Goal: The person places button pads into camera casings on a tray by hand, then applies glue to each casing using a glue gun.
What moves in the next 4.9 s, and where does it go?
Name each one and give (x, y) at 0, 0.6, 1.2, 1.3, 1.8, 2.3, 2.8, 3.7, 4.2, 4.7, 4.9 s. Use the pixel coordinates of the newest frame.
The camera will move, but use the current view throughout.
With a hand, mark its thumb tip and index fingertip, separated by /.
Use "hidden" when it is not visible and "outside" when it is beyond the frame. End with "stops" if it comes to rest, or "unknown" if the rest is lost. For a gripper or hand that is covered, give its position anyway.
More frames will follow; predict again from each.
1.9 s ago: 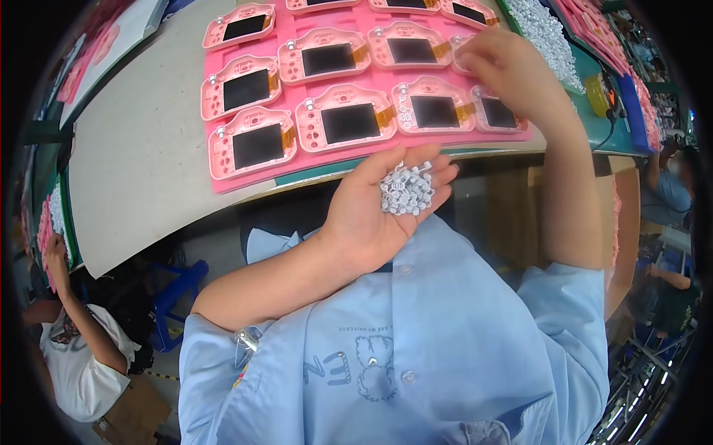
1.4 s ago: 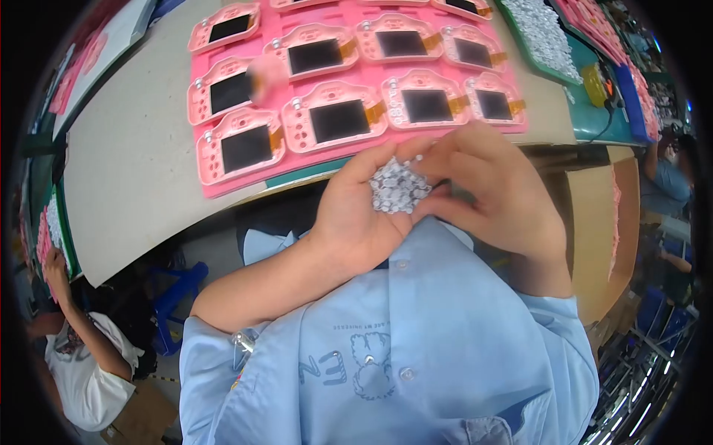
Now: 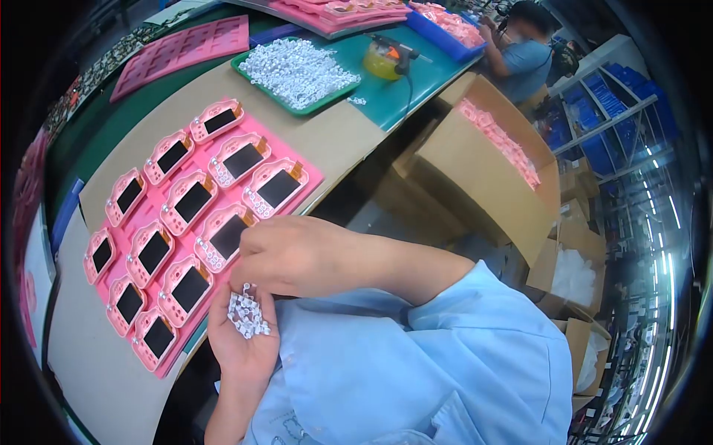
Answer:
handful of white button pads: (247, 315) (247, 314) (248, 323) (246, 326) (242, 330) (241, 331) (240, 332) (247, 328) stops
white button pad: (247, 289) (252, 283) (206, 256) (199, 244) (168, 298) (166, 303) (179, 312) stops
white button pad: hidden hidden hidden hidden hidden hidden hidden hidden (224, 300) (164, 217) (161, 222)
left hand: (222, 284)/(231, 277) (223, 283)/(238, 271) (222, 298)/(238, 281) (219, 302)/(236, 285) (214, 307)/(227, 290) (212, 310)/(223, 290) (209, 310)/(218, 290) (219, 301)/(234, 282) (221, 301)/(238, 284) stops
right hand: (264, 286)/(244, 282) (274, 287)/(256, 279) (208, 264)/(195, 253) (200, 255)/(189, 244) (167, 307)/(162, 296) (165, 313)/(163, 305) (178, 319)/(172, 313) (260, 323)/(240, 308) (246, 291)/(231, 283) (176, 209)/(169, 196) (174, 213)/(168, 201)

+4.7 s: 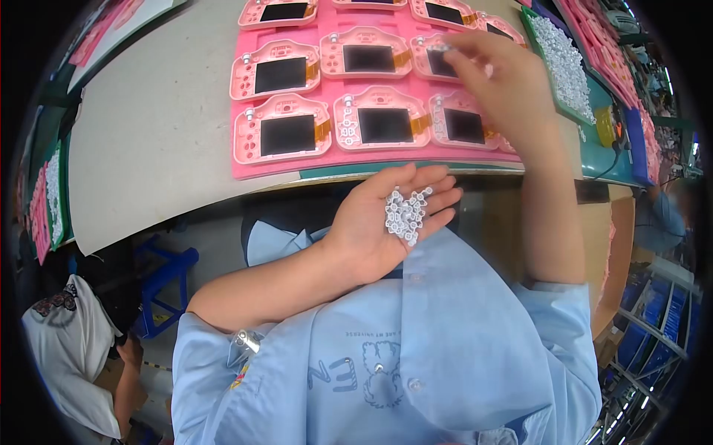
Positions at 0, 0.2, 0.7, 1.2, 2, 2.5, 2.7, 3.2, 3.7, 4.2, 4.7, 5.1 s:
white button pad: (441, 48) (424, 47) (421, 61) stops
white button pad: hidden hidden hidden hidden hidden (390, 63) (345, 39) (335, 43) (335, 52) (330, 63) stops
left hand: (408, 165)/(441, 171) (407, 166)/(440, 172) (405, 166)/(439, 173) (408, 169)/(438, 174) (413, 169)/(440, 176) (406, 174)/(435, 181) (401, 174)/(430, 180) (397, 173)/(426, 182) unknown
right hand: (455, 56)/(452, 39) (439, 55)/(438, 40) (442, 71)/(432, 61) (438, 212)/(424, 179) (446, 215)/(438, 191) (404, 68)/(398, 49) (348, 45)/(353, 27) (338, 51)/(342, 35) (333, 60)/(334, 45) (361, 76)/(329, 62) (434, 148)/(420, 133) (443, 240)/(441, 208)

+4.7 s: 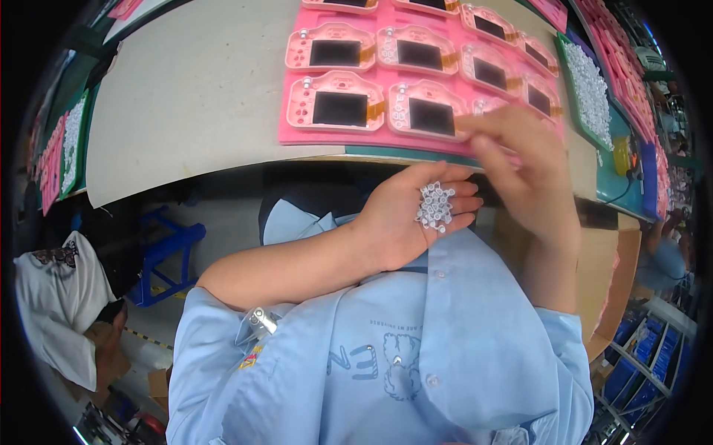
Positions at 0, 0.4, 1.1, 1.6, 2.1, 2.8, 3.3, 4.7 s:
handful of white button pads: (435, 206) (443, 206) (440, 205) (438, 203) (416, 203) (409, 202) (406, 201) (402, 211)
white button pad: hidden hidden hidden (451, 179) (320, 85) (303, 89) (302, 98) (300, 108)
left hand: (440, 165)/(467, 173) (447, 158)/(479, 174) (447, 162)/(464, 175) (438, 162)/(459, 171) (410, 158)/(441, 170) (403, 155)/(433, 158) (400, 153)/(430, 150) (401, 160)/(421, 155)
right hand: (481, 140)/(470, 125) (473, 231)/(477, 199) (459, 212)/(457, 189) (468, 188)/(463, 167) (329, 91)/(326, 72) (302, 95)/(312, 87) (299, 111)/(318, 107) (322, 123)/(305, 116)

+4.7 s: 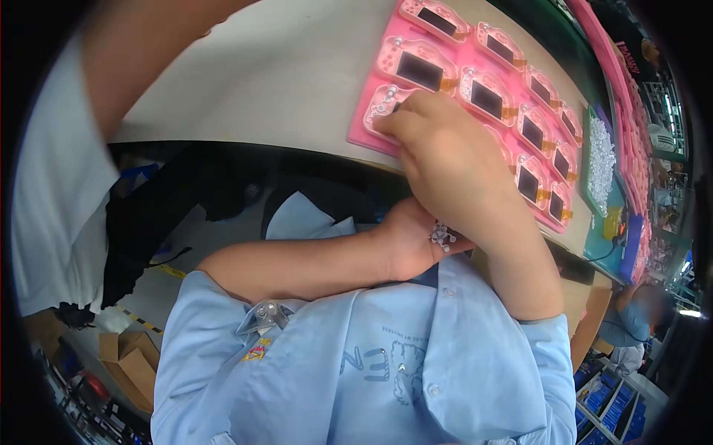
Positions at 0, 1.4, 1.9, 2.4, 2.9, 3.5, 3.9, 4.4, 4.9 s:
white button pad: hidden (461, 221) (461, 221) (498, 184) (433, 80) (393, 50) (387, 57) stops
left hand: (459, 192)/(469, 190) (471, 197)/(487, 212) (470, 197)/(486, 208) (468, 196)/(482, 214) (462, 195)/(475, 210) (458, 193)/(470, 210) (461, 195)/(472, 210) (462, 200)/(477, 209) (462, 206)/(478, 217)
right hand: (409, 137)/(392, 124) (479, 238)/(483, 224) (481, 231)/(485, 218) (515, 193)/(511, 175) (453, 82)/(453, 73) (397, 59)/(400, 53) (410, 72)/(409, 77) (454, 257)/(457, 230) (475, 256)/(473, 240)

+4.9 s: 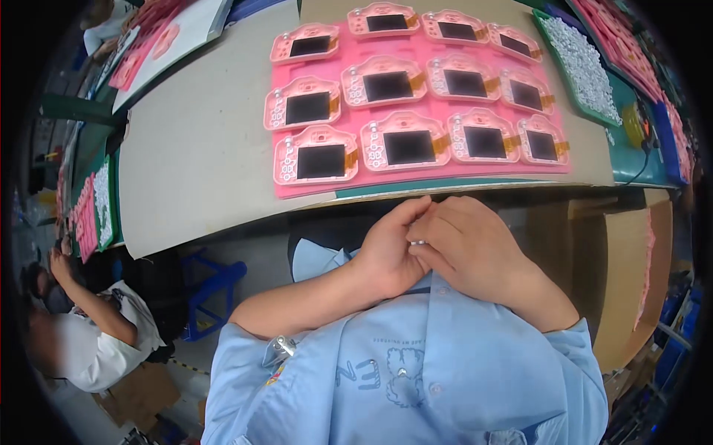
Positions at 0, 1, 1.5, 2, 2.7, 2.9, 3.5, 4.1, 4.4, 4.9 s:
handful of white button pads: (418, 243) (434, 234) (426, 232) (424, 231) (426, 233) (419, 238) (415, 234) (418, 237) stops
white button pad: hidden (519, 29) (498, 33) (496, 40) stops
white button pad: hidden hidden hidden hidden hidden hidden hidden (432, 225) (440, 194) (450, 145)
left hand: (420, 201)/(441, 204) (436, 198)/(451, 219) (431, 192)/(445, 216) (429, 195)/(442, 215) (431, 193)/(454, 199) (424, 202)/(449, 203) (423, 200)/(449, 200) (428, 198)/(451, 204) (424, 196)/(445, 204) (424, 198)/(443, 204)
right hand: (432, 252)/(420, 238) (532, 31)/(532, 29) (506, 31)/(509, 26) (503, 40)/(501, 43) (447, 232)/(433, 203) (438, 249)/(433, 231) (432, 242)/(430, 228) (447, 240)/(440, 225) (464, 219)/(462, 202) (471, 157)/(470, 136)

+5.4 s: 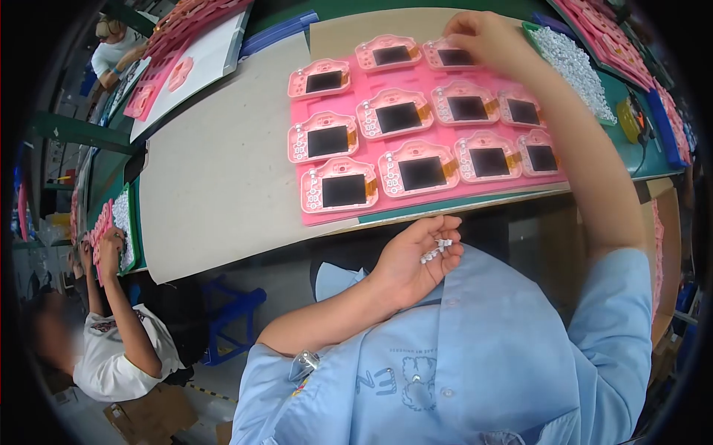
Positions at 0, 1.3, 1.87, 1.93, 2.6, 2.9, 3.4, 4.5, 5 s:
white button pad: (441, 42) (432, 57) (432, 57) (432, 57) (432, 57) (432, 57) (432, 57) hidden hidden
white button pad: hidden hidden hidden hidden (435, 171) (423, 131) (442, 120) (368, 54) (366, 59)
right hand: (452, 40)/(455, 35) (449, 257)/(442, 233) (453, 255)/(445, 247) (450, 256)/(443, 249) (454, 176)/(450, 160) (437, 145)/(424, 135) (443, 130)/(433, 121) (369, 48)/(367, 37) (375, 59)/(372, 54)

